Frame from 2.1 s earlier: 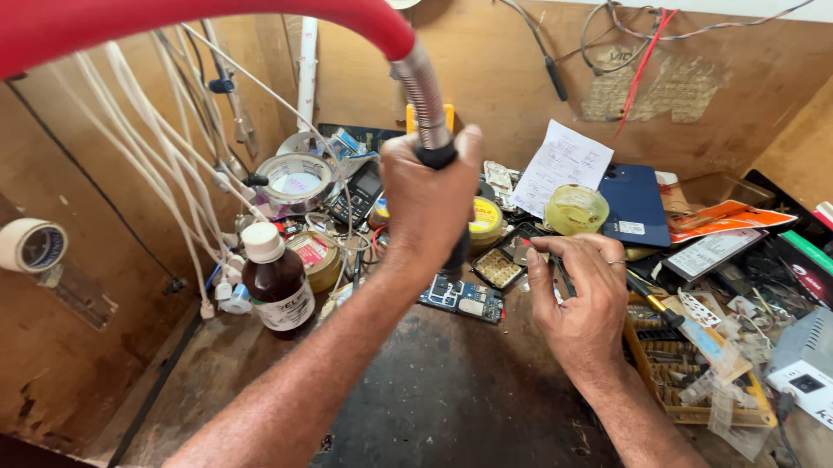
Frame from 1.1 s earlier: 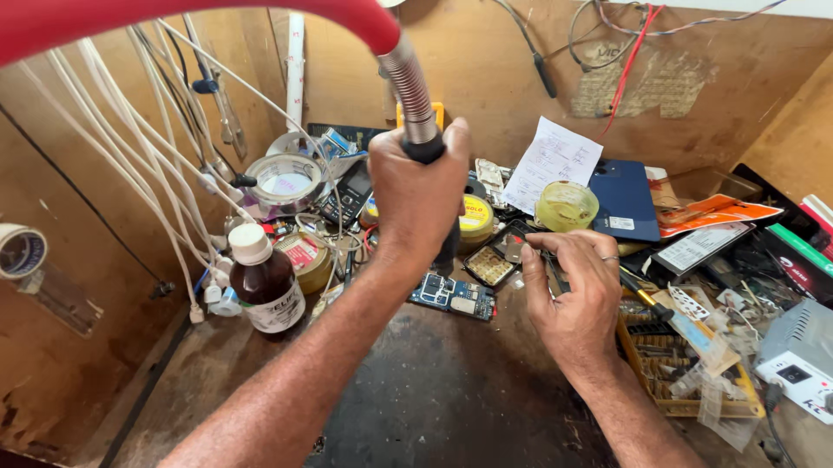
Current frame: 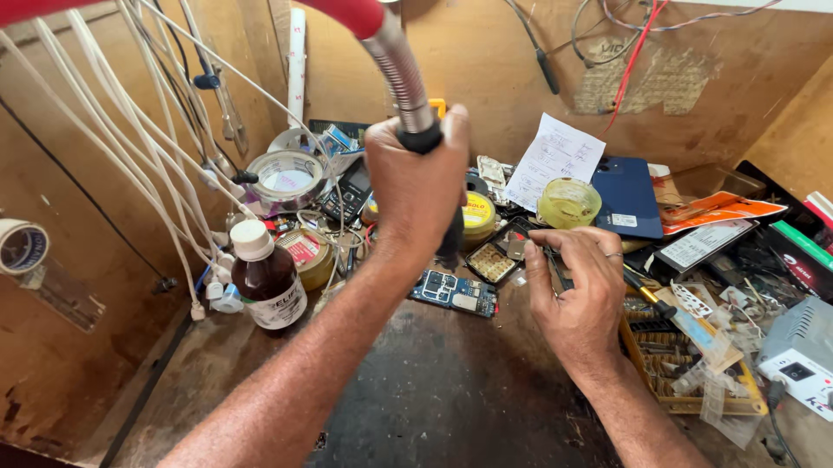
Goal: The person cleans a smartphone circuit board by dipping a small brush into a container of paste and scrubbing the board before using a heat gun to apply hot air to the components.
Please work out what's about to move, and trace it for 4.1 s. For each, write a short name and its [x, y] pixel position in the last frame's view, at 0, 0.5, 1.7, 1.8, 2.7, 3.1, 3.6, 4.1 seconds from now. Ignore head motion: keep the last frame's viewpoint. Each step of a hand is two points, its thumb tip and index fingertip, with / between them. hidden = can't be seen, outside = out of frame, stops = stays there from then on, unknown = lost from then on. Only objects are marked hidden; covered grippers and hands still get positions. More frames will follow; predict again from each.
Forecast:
hot air gun with black handle and red hose: [420, 139] [440, 151] [420, 137] [410, 142] [440, 141] [453, 143] [424, 123] [424, 127]
left hand: [458, 109]/[457, 158] [476, 122]/[468, 170] [452, 110]/[449, 154] [445, 120]/[440, 164] [475, 126]/[465, 173] [485, 128]/[472, 173] [455, 103]/[452, 145] [451, 115]/[453, 150]

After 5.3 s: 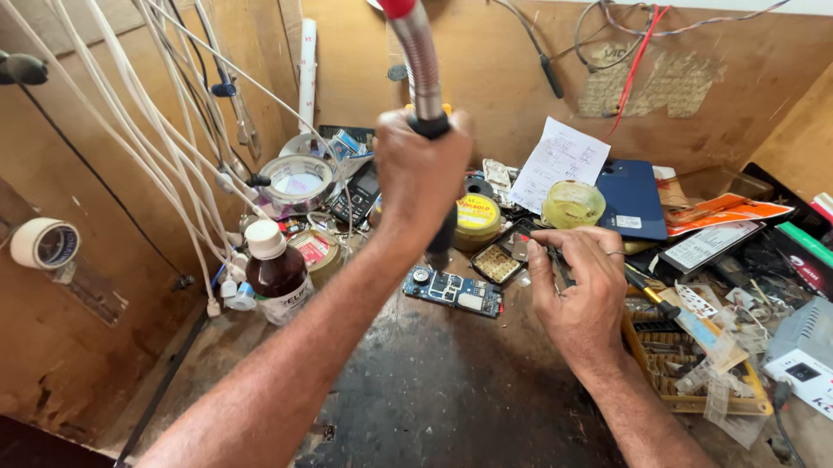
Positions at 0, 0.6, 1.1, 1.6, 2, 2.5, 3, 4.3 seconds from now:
hot air gun with black handle and red hose: [431, 127] [462, 132] [444, 130] [436, 146] [437, 143] [471, 147] [441, 135] [442, 142]
left hand: [460, 114]/[458, 146] [488, 119]/[482, 155] [471, 111]/[469, 151] [467, 128]/[461, 165] [469, 126]/[464, 168] [504, 125]/[492, 164] [469, 111]/[471, 155] [471, 126]/[465, 168]

